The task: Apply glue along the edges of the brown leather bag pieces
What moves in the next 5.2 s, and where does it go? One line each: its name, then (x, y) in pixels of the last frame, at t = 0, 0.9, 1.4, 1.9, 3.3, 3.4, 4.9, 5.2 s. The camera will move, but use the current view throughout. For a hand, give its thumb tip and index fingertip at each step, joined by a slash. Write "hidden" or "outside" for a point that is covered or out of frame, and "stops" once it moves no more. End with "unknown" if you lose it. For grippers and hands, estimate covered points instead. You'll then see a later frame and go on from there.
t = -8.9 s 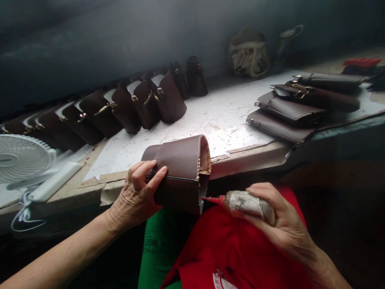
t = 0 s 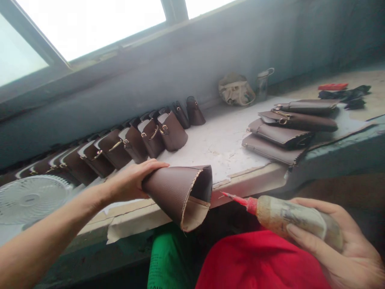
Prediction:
brown leather bag piece: (179, 193) (181, 182) (188, 176) (189, 176) (177, 197) (177, 197) (173, 208) (174, 209)
glue bottle with red nozzle: (289, 220) (251, 203) (246, 176) (250, 186) (249, 206) (250, 206) (250, 217) (251, 216)
left hand: (154, 191)/(169, 167) (160, 193)/(169, 160) (168, 172)/(182, 149) (167, 173)/(181, 150) (152, 193)/(163, 170) (152, 194)/(164, 171) (145, 204)/(153, 186) (144, 205)/(154, 189)
right hand: (290, 222)/(296, 204) (249, 202)/(252, 189) (246, 179)/(249, 168) (246, 186)/(247, 174) (250, 207)/(249, 193) (251, 207)/(249, 194) (254, 221)/(254, 204) (252, 220)/(252, 203)

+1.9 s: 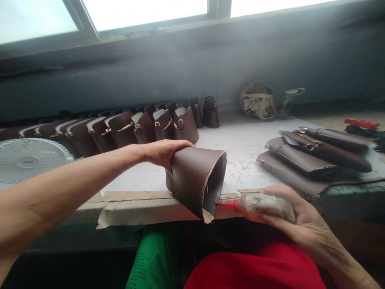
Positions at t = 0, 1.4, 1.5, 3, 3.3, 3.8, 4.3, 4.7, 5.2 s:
brown leather bag piece: (196, 180) (181, 199) (181, 199) (175, 211) (175, 212) stops
glue bottle with red nozzle: (262, 208) (262, 232) (264, 232) (261, 245) (262, 244) (269, 238) (263, 238) (259, 228) (262, 253)
left hand: (174, 170)/(193, 150) (154, 188)/(173, 167) (155, 189)/(173, 169) (145, 198)/(161, 182) (144, 199)/(160, 185) (145, 204)/(159, 187) (145, 205)/(160, 189) (145, 205)/(160, 191) (144, 203)/(160, 193)
right hand: (259, 207)/(261, 194) (263, 233)/(265, 218) (264, 233)/(266, 218) (263, 249)/(269, 232) (262, 248)/(268, 229) (266, 244)/(276, 228) (263, 244)/(271, 227) (258, 234)/(269, 219) (261, 251)/(264, 232)

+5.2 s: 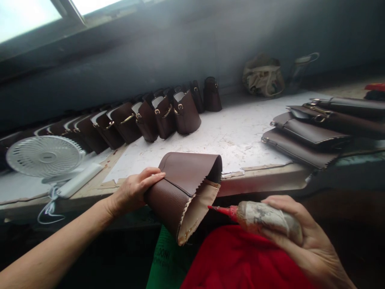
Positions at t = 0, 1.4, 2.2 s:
glue bottle with red nozzle: (265, 220) (263, 229) (257, 243)
right hand: (264, 219)/(267, 203) (263, 232)/(265, 213) (258, 249)/(261, 228)

